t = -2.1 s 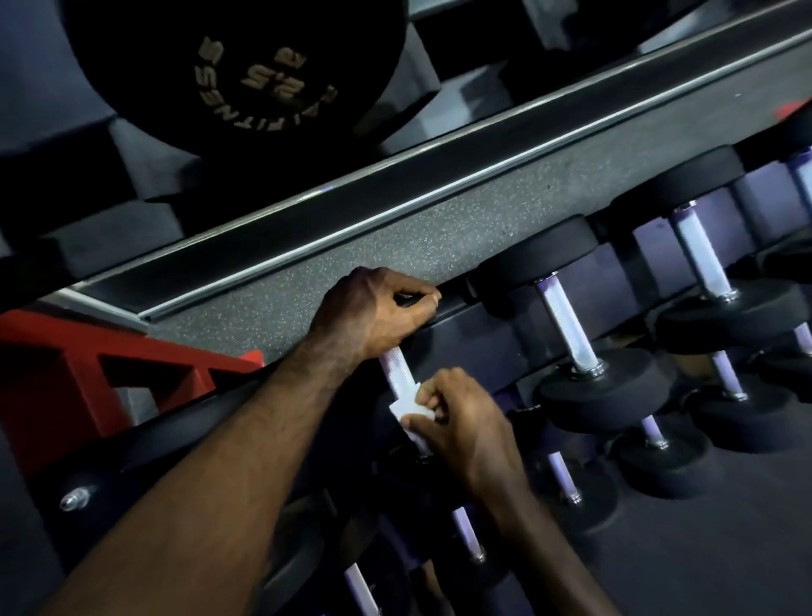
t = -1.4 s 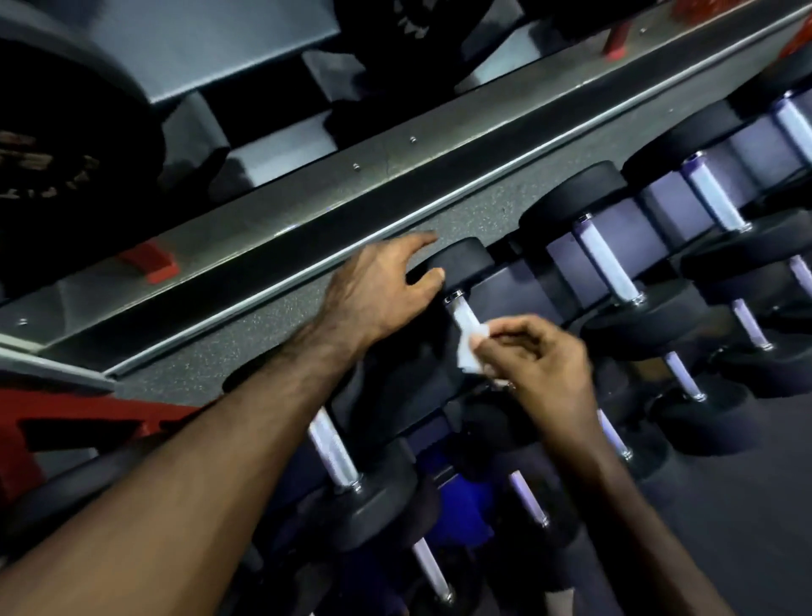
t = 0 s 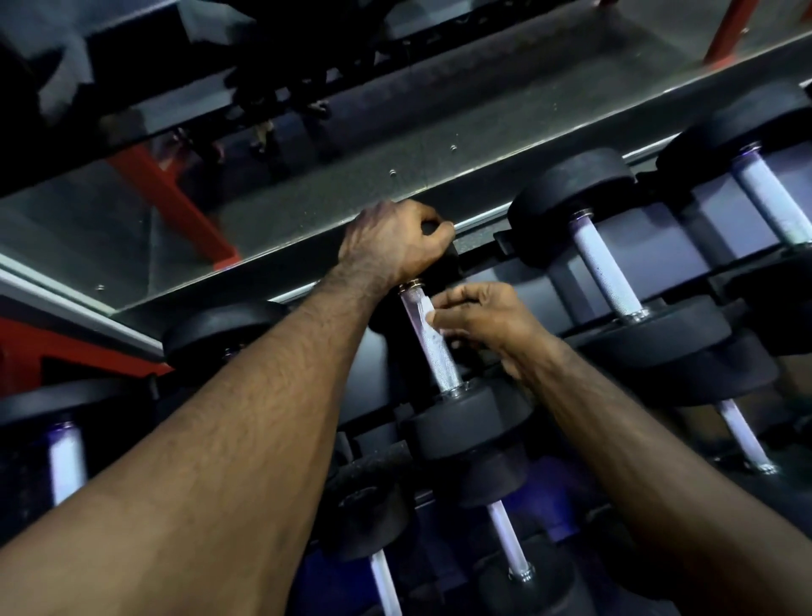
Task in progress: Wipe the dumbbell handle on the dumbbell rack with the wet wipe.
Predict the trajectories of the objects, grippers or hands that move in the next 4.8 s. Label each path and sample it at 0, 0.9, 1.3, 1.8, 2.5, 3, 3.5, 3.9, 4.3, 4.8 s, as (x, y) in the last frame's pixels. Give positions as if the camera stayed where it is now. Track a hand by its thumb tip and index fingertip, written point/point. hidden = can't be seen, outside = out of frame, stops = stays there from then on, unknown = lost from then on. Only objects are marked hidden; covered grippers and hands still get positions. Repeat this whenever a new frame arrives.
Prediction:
white wet wipe: (429, 318) (434, 329) (444, 356) (420, 302) (404, 319) (421, 349) (427, 309) (424, 299) (431, 317) (429, 340)
left hand: (448, 223)/(442, 222) (448, 220)/(442, 221) (444, 213)/(442, 220) (441, 212)/(443, 216) stops
right hand: (432, 324)/(436, 316) (441, 348)/(423, 339) (451, 356)/(435, 356) (419, 304)/(423, 305) (389, 341)/(406, 333) (417, 364)/(430, 370) (401, 331)/(412, 328) (398, 320)/(408, 315) (441, 342)/(419, 337) (428, 343)/(449, 336)

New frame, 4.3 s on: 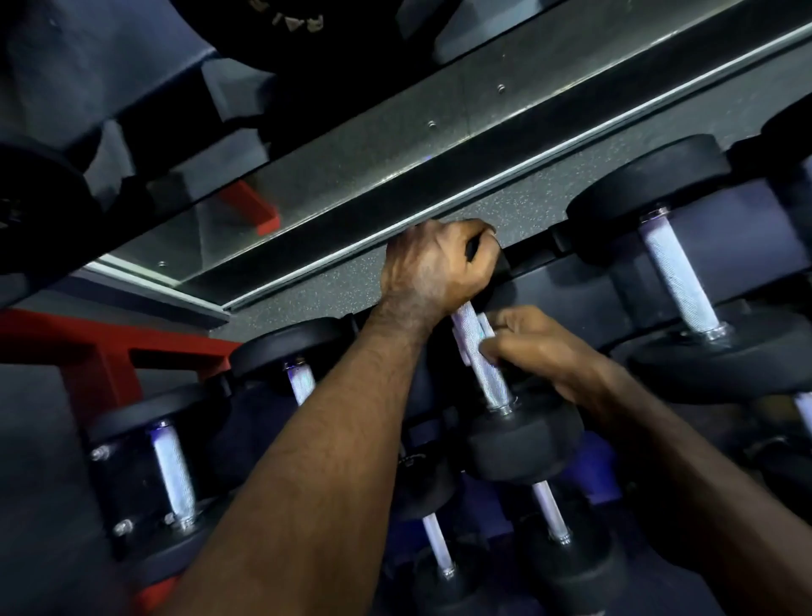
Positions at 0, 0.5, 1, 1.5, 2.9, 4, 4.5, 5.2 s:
white wet wipe: (480, 333) (478, 362) (467, 342) (480, 323) (684, 245) (640, 254) (655, 275) (644, 252)
left hand: (491, 226)/(492, 226) (491, 225)/(490, 226) (493, 228)/(491, 229) (493, 229)/(489, 232) (729, 124)/(700, 135) (728, 119)/(697, 137) stops
right hand: (490, 359)/(468, 354) (477, 366)/(499, 358) (462, 341)/(489, 330) (461, 333)/(478, 335) (700, 257)/(658, 253) (626, 279)/(639, 266) (660, 292)/(663, 295) (650, 272)/(649, 272)

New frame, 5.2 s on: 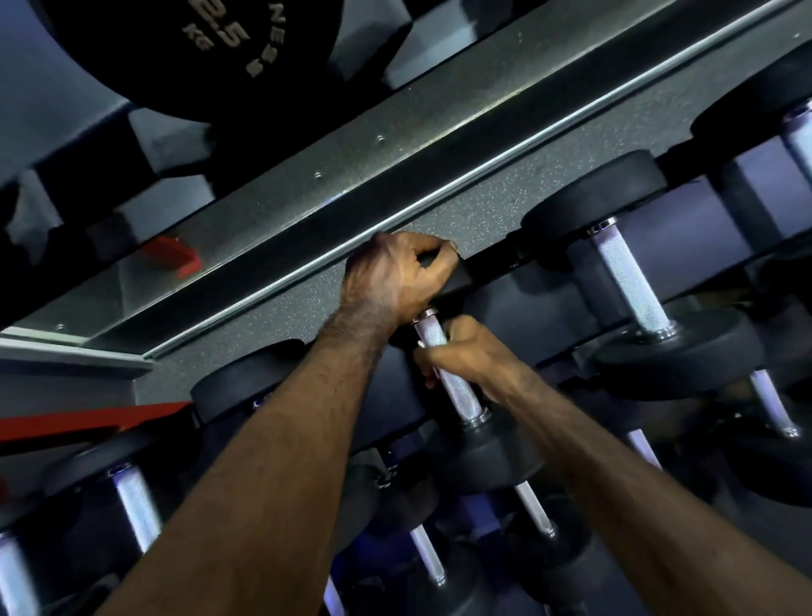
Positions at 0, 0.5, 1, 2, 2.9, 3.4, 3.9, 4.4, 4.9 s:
white wet wipe: (424, 345) (461, 367) (445, 367) (428, 340) (467, 379) (446, 338) (455, 367) (456, 362) (457, 357)
left hand: (452, 238)/(447, 244) (450, 240)/(447, 246) (451, 240)/(448, 248) (445, 246)/(435, 263) (446, 242)/(442, 257) (447, 242)/(443, 252) (446, 241)/(441, 252) (445, 243)/(435, 261) (444, 241)/(437, 263)
right hand: (427, 365)/(429, 364) (443, 399)/(451, 391) (436, 363)/(450, 356) (419, 335)/(446, 336) (458, 409)/(456, 396) (425, 364)/(437, 352) (416, 397)/(435, 390) (418, 361)/(426, 356) (428, 377)/(443, 369)

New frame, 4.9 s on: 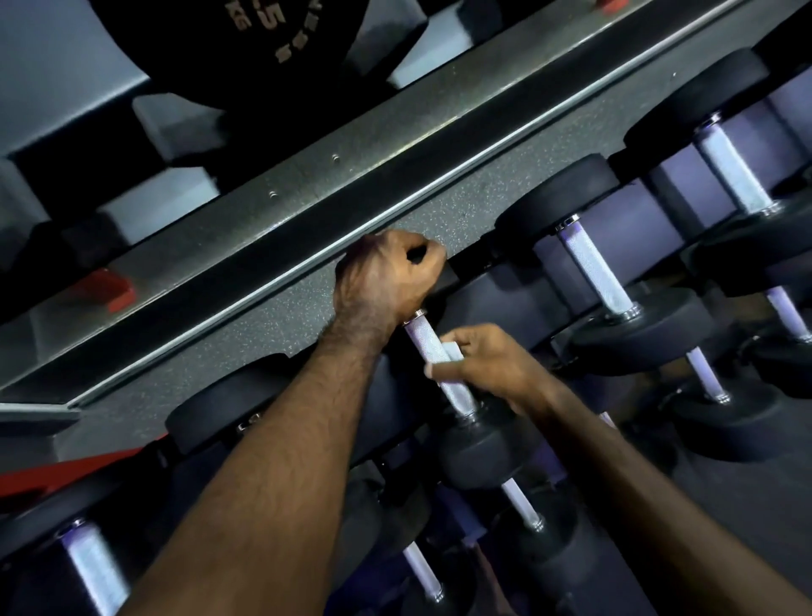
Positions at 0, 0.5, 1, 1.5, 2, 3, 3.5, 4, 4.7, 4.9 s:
white wet wipe: (450, 353) (542, 300) (613, 251) (612, 268) (596, 242) (595, 256) (600, 261) (605, 267) (614, 256) (600, 236)
left hand: (433, 239)/(424, 262) (449, 245)/(442, 250) (633, 144)/(612, 154) (622, 138)/(595, 151) (621, 139)/(596, 151) (617, 136)/(591, 155) (613, 143)/(595, 154) (622, 132)/(592, 151) (609, 139)/(584, 154) (613, 137)/(585, 154)
right hand: (425, 375)/(437, 367) (541, 301)/(528, 291) (607, 256)/(605, 237) (614, 269)/(597, 265) (611, 255)/(585, 258) (584, 290)/(586, 276) (561, 262)/(563, 250) (591, 294)/(594, 282) (631, 280)/(612, 282) (605, 236)/(583, 251)

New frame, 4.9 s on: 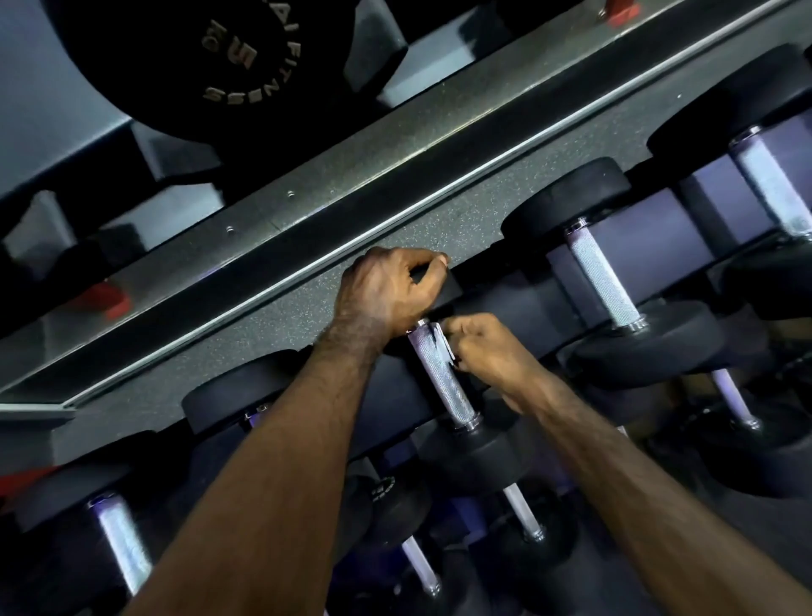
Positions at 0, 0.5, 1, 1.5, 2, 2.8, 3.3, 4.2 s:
white wet wipe: (443, 344) (445, 368) (450, 376) (440, 342) (423, 372) hidden hidden (443, 382)
right hand: (443, 348)/(429, 357) (447, 378)/(443, 369) (449, 388)/(448, 374) (413, 364)/(432, 356) (424, 389)/(428, 385) (423, 383)/(428, 381) (417, 372)/(430, 358) (438, 393)/(460, 377)

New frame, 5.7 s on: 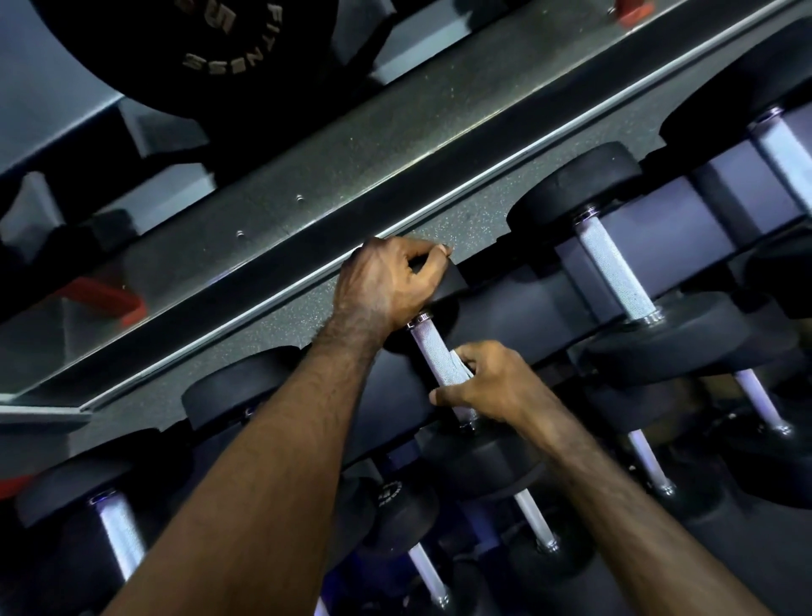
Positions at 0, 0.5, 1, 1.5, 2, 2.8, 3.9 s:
white wet wipe: (461, 367) (459, 361) (458, 355) (453, 353) (440, 356) (450, 361) (615, 243)
left hand: (440, 243)/(446, 253) (441, 238)/(445, 245) (441, 240)/(441, 249) (440, 245)/(441, 255) (439, 243)/(431, 266) (439, 243)/(435, 260) (648, 132)/(630, 130)
right hand: (430, 396)/(453, 378) (409, 360)/(416, 349) (435, 363)/(440, 360) (455, 356)/(467, 322) (436, 364)/(439, 347) (441, 374)/(444, 370) (621, 240)/(625, 234)

